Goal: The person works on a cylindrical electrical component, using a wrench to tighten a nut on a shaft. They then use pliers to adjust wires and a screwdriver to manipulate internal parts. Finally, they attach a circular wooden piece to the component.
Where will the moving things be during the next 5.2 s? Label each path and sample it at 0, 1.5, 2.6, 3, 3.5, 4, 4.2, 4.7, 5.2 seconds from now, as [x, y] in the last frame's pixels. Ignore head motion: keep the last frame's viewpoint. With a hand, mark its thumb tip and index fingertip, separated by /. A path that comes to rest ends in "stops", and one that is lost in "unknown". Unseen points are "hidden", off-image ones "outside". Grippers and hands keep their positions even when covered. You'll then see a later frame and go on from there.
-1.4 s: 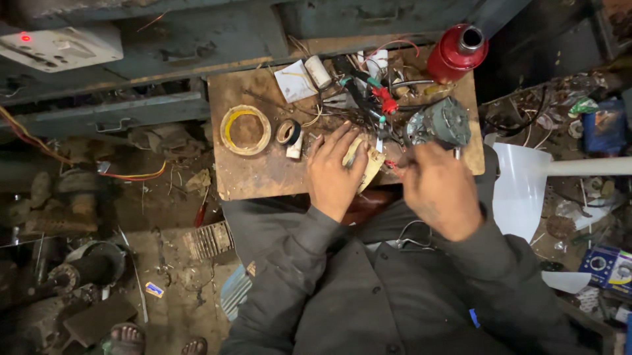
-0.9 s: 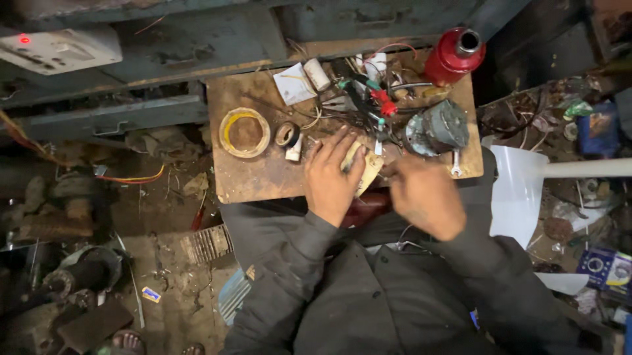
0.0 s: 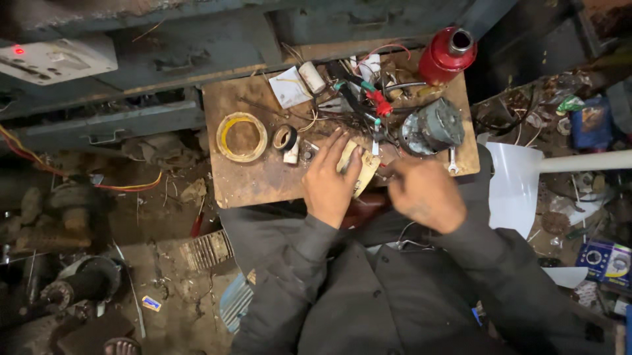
long thin metal bolt: hidden hidden hidden hidden hidden [289, 167] [350, 179] [359, 181] [362, 186]
left hand: [357, 150]/[346, 134] [358, 154]/[335, 132] [322, 155]/[313, 165] [324, 158]/[316, 160] [321, 161]/[313, 165] [264, 176]/[261, 179] [310, 189]/[304, 193] [321, 190]/[312, 193] [324, 196]/[316, 196]
right hand: [393, 180]/[390, 170] [388, 185]/[390, 189] [382, 176]/[379, 175] [382, 179]/[379, 174] [383, 177]/[381, 169] [392, 185]/[392, 173] [386, 197]/[384, 184] [386, 198]/[384, 186] [387, 202]/[383, 190]

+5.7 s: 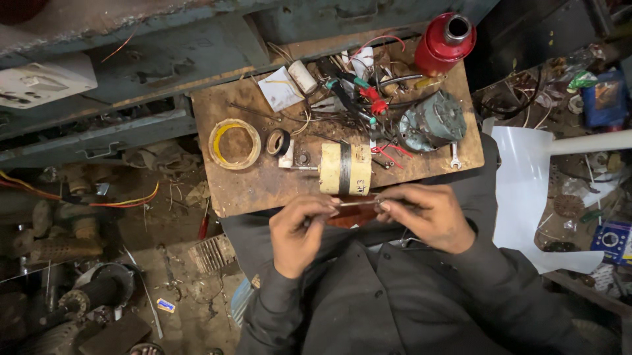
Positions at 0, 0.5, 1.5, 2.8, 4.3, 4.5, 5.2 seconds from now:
cream motor body with dark band and red wires: [345, 169] [345, 169] [341, 162] [340, 159] [347, 152] stops
round cream end cover with shaft: [330, 168] [330, 168] [327, 156] [332, 143] [337, 135] stops
small silver open-end wrench: [454, 156] [454, 156] [454, 156] [389, 173] [364, 188] [373, 187] [370, 191]
long thin metal bolt: [355, 203] [368, 211] [385, 151] stops
left hand: [323, 212]/[328, 209] [332, 220]/[339, 222] [354, 185]/[315, 157] [347, 181]/[331, 137] [361, 170]/[348, 127] [359, 174]/[348, 126] [358, 174]/[348, 126]
right hand: [389, 206]/[382, 198] [395, 205]/[391, 226] [404, 170]/[407, 161] [406, 174]/[403, 168] [357, 231]/[352, 211] [368, 219]/[365, 204] [374, 220]/[362, 203]

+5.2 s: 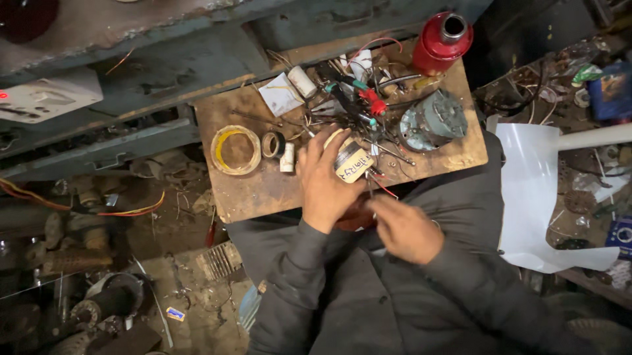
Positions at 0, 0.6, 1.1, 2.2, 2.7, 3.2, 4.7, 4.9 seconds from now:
cream motor body with dark band and red wires: [347, 157] [348, 156] [347, 157] [334, 158] [336, 158] [341, 169] [341, 165] [341, 164]
round cream end cover with shaft: [336, 140] [338, 140] [335, 140] [329, 145] [329, 147] [328, 159] stops
small silver open-end wrench: [371, 194] [364, 200] [393, 173] hidden [461, 145] [461, 151] stops
dark metal socket wrench: [395, 155] [395, 155] [395, 155] [395, 155] [395, 155] [395, 155] [370, 171] [371, 169]
left hand: [359, 178]/[347, 131] [364, 174]/[347, 130] [358, 175]/[347, 130] [363, 175]/[366, 159] [365, 171]/[359, 177] [354, 186]/[311, 146] [365, 183]/[310, 152] [364, 180]/[310, 152]
right hand: [377, 223]/[365, 206] [369, 228]/[361, 212] [412, 181]/[403, 167] [462, 158]/[461, 148] [459, 167]/[460, 150] [375, 191]/[373, 181] [382, 174]/[375, 158] [379, 177]/[380, 163]

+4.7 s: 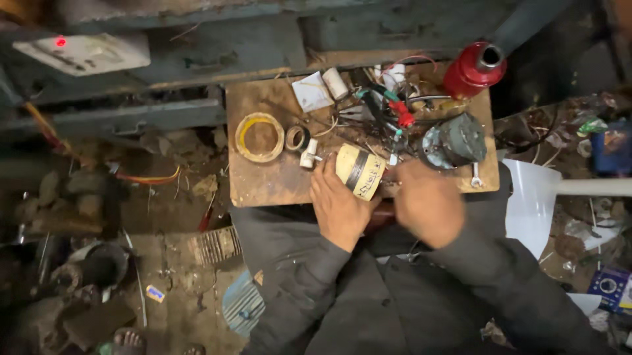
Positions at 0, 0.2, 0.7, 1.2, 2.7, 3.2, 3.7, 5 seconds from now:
round cream end cover with shaft: [346, 164] [346, 163] [348, 166] [346, 164] [336, 177] stops
dark metal socket wrench: [391, 181] [392, 180] [393, 176] [400, 168] [415, 170] stops
left hand: [378, 193]/[332, 153] [378, 191]/[332, 154] [381, 194]/[332, 158] [380, 191]/[330, 156] [320, 183]/[320, 173] [321, 183]/[317, 178] [324, 189]/[320, 188] [281, 191]/[281, 194]
right hand: [400, 186]/[396, 169] [394, 189]/[398, 176] [399, 186]/[406, 173] [400, 184]/[404, 178] [377, 178]/[386, 188] [380, 185]/[380, 182] [382, 188]/[379, 180] [383, 190]/[380, 186]

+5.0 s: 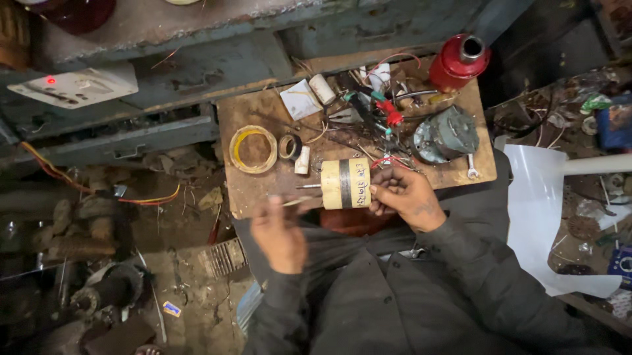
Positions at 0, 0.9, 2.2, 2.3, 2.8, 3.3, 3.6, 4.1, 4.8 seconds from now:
cream motor body with dark band and red wires: [346, 183] [342, 187] [347, 196] [344, 192] [329, 198] [336, 195] [334, 193] stops
cutting pliers with red, black and teal handles: [375, 108] [375, 108] [375, 108] [375, 108] [375, 108] [371, 106] [371, 112] [439, 125] [418, 275]
long thin metal bolt: [296, 201] [368, 218] [416, 173] [410, 173] [395, 163] stops
left hand: [275, 199]/[276, 202] [355, 217]/[342, 218] [366, 211]/[361, 177] [352, 219]/[359, 190] [356, 210]/[309, 188] [353, 216]/[321, 180] [350, 211]/[316, 179] stops
right hand: [376, 189]/[373, 185] [404, 223]/[401, 212] [439, 192]/[444, 189] [422, 187]/[426, 184] [409, 180]/[411, 169] [374, 124]/[387, 117] [371, 129]/[384, 123] [436, 164]/[445, 136] [394, 259]/[401, 248]

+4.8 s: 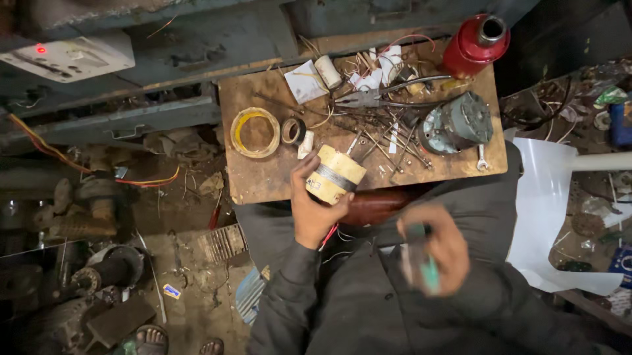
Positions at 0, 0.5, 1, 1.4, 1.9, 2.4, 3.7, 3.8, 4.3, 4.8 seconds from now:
cream motor body with dark band and red wires: [335, 176] [330, 175] [330, 177] [329, 196] [349, 232] [370, 255] [347, 228] [348, 231] [345, 232] [358, 231]
round cream end cover with shaft: [342, 164] [337, 162] [338, 164] [335, 180] [489, 168] [428, 239] [410, 249] stops
cutting pliers with red, black and teal handles: [423, 261] [375, 194] [410, 167] [376, 139] [380, 146] stops
left hand: [349, 193]/[316, 160] [348, 191]/[312, 164] [341, 195]/[306, 169] [316, 214]/[301, 179] [319, 243]/[341, 201] [324, 238]/[387, 220] [315, 217]/[366, 213] [313, 219]/[368, 219] [314, 216]/[361, 225] [320, 222]/[363, 209]
right hand: [399, 244]/[407, 233] [385, 204]/[395, 194] [392, 182]/[403, 171] [377, 168]/[386, 146] [561, 162]/[530, 163] [460, 222]/[445, 224] [422, 226]/[413, 232] stops

